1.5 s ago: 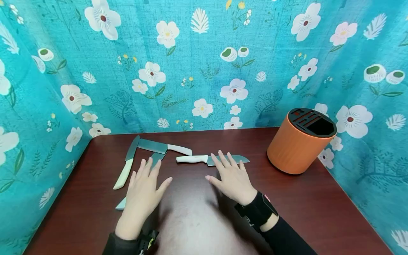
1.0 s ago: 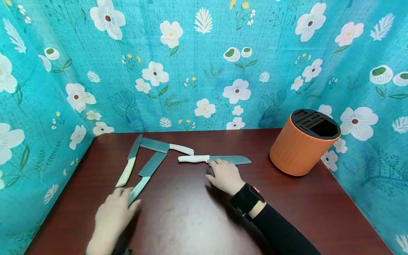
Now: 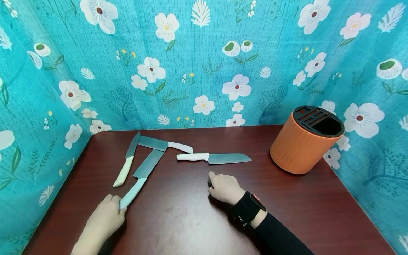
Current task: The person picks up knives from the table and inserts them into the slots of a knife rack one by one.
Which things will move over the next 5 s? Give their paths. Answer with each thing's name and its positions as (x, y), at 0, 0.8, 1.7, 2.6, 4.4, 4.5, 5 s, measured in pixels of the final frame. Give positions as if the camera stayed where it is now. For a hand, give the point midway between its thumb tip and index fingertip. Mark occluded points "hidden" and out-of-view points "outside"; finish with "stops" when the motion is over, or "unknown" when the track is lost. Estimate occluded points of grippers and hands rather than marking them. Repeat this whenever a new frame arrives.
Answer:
knife with light blue handle: (142, 178) (129, 175) (196, 184) (294, 94) (379, 75) (376, 73) (332, 103)
left hand: (122, 206) (109, 174) (184, 167) (161, 187) (133, 208) (134, 208) (141, 210)
right hand: (212, 187) (198, 176) (182, 173) (317, 60) (398, 51) (388, 57) (341, 90)

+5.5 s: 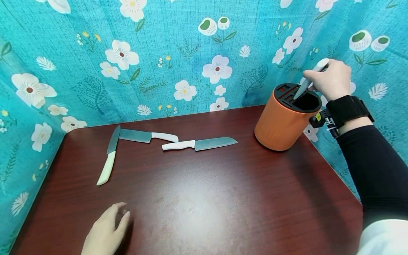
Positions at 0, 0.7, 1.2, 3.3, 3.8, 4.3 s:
knife with light blue handle: (303, 87) (296, 88) (308, 76) stops
knife with cream handle: (111, 154) (111, 154) (108, 155) (173, 192) (175, 182) (282, 84)
left hand: (127, 209) (117, 200) (97, 178) unknown
right hand: (311, 73) (311, 74) (317, 61) (171, 189) (182, 182) (290, 45)

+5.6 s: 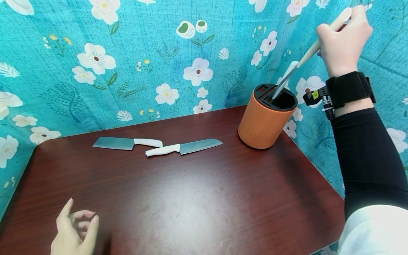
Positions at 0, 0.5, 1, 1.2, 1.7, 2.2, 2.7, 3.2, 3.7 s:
knife with cream handle: hidden (285, 73) (272, 85) (271, 85) (274, 82) stops
santoku knife with white handle: (184, 148) (184, 148) (184, 148) (184, 148) (184, 148) (183, 148) (183, 149) (184, 140) (172, 138)
left hand: (81, 209) (85, 211) (114, 216) (118, 216) (125, 181) (149, 154) (150, 156) (153, 133) (154, 124)

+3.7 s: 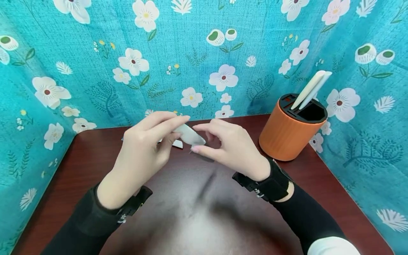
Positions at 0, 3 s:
santoku knife with white handle: (196, 140) (371, 52)
left hand: (183, 124) (150, 187)
right hand: (194, 140) (400, 13)

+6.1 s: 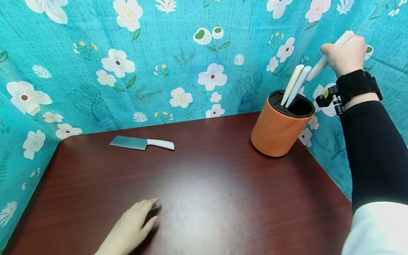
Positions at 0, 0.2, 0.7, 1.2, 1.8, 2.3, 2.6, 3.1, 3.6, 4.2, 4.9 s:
santoku knife with white handle: (316, 71) (315, 72) (313, 69) (310, 64) (307, 65) (307, 67) (308, 66) (305, 65) (306, 73) stops
cleaver with white handle: (143, 143) (143, 143) (143, 143) (143, 143) (143, 143) (143, 143) (143, 143) (143, 143) (143, 143) (144, 140) (133, 141)
left hand: (158, 209) (159, 210) (160, 211) (161, 211) (157, 200) (156, 184) (164, 189) (159, 182) (114, 145) (152, 137) (164, 138)
right hand: (331, 44) (329, 46) (323, 47) (316, 46) (315, 47) (315, 50) (315, 50) (310, 46) (296, 53) (187, 185) (178, 185)

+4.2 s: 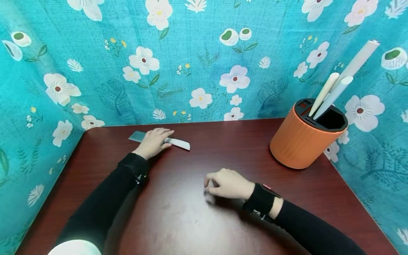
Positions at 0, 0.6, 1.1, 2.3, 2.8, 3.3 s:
cleaver with white handle: (164, 140) (155, 140) (214, 164) hidden (372, 88) (357, 96)
left hand: (171, 138) (183, 139) (207, 159) (184, 193) (178, 199) (180, 202)
right hand: (207, 189) (198, 188) (204, 159) unknown

